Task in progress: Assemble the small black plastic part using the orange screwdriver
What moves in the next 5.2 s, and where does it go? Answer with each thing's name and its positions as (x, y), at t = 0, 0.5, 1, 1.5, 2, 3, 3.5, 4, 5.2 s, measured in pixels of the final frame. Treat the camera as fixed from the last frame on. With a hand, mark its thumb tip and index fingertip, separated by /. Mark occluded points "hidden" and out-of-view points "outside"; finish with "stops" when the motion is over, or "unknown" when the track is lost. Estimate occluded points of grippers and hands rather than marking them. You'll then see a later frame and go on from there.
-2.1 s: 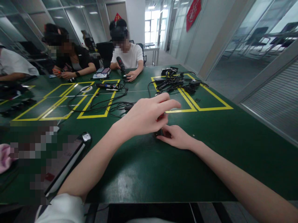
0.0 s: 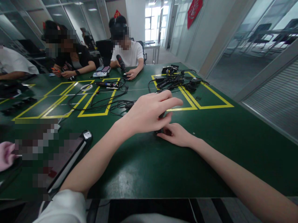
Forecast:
orange and black screwdriver: (161, 116) (161, 116) (161, 118) (161, 117) (161, 115) (161, 115) (162, 115) (162, 116) (144, 132)
left hand: (168, 111)/(178, 107) (167, 112)/(180, 107) (166, 113)/(179, 109) (166, 112)/(181, 107) (168, 112)/(181, 106) (167, 111)/(180, 106) (166, 111)/(182, 104) (165, 112)/(181, 106) (149, 127)/(155, 121)

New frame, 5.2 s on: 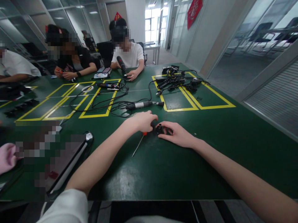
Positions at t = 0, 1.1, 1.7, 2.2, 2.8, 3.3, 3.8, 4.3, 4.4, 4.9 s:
orange and black screwdriver: (145, 133) (146, 133) (145, 122) (159, 108) (160, 110) (162, 111) (162, 112) stops
left hand: (150, 128)/(156, 122) (151, 127)/(154, 124) (153, 118)/(155, 112) (163, 103)/(165, 92) (165, 105)/(167, 95) (166, 105)/(168, 95) (166, 107)/(169, 96) (168, 108)/(171, 96) (168, 108)/(171, 98) (167, 108)/(172, 100)

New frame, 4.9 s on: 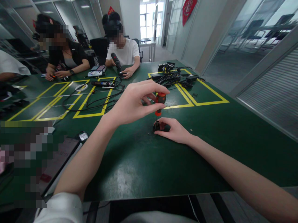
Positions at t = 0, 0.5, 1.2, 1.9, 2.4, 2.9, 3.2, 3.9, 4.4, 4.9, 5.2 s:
left hand: (162, 105)/(167, 97) (168, 105)/(165, 100) (162, 104)/(177, 100) (168, 106)/(179, 93) (164, 105)/(181, 96) (165, 106)/(169, 103) (170, 108)/(160, 107) (164, 94)/(163, 109) (170, 99)/(160, 104) (166, 105)/(159, 106) (160, 102)/(163, 104)

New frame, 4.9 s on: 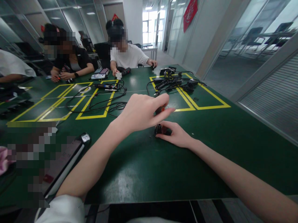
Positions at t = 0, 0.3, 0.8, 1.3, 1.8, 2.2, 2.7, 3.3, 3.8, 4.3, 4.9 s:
left hand: (169, 108)/(162, 109) (163, 105)/(166, 107) (166, 107)/(171, 108) (168, 110)/(175, 107) (166, 110)/(179, 105) (166, 109)/(176, 105) (166, 108)/(179, 101) (168, 109)/(185, 101) (167, 109)/(186, 94) (170, 108)/(182, 104) (170, 98)/(173, 102)

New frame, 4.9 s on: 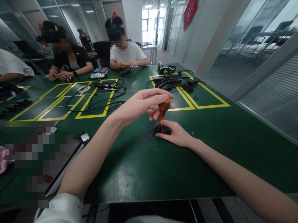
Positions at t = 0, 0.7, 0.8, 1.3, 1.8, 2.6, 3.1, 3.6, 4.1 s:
left hand: (170, 97)/(173, 101) (168, 99)/(168, 101) (170, 100)/(167, 103) (170, 104)/(173, 105) (167, 97)/(171, 104) (167, 97)/(168, 103) (166, 95)/(168, 102) (164, 95)/(166, 103) (166, 95)/(167, 104)

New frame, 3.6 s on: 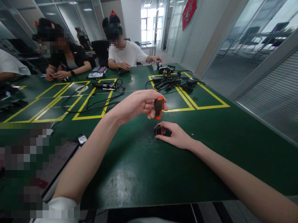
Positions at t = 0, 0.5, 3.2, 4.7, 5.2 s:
left hand: (164, 96)/(166, 104) (166, 96)/(167, 105) outside (162, 111)/(160, 102) (164, 113)/(164, 100)

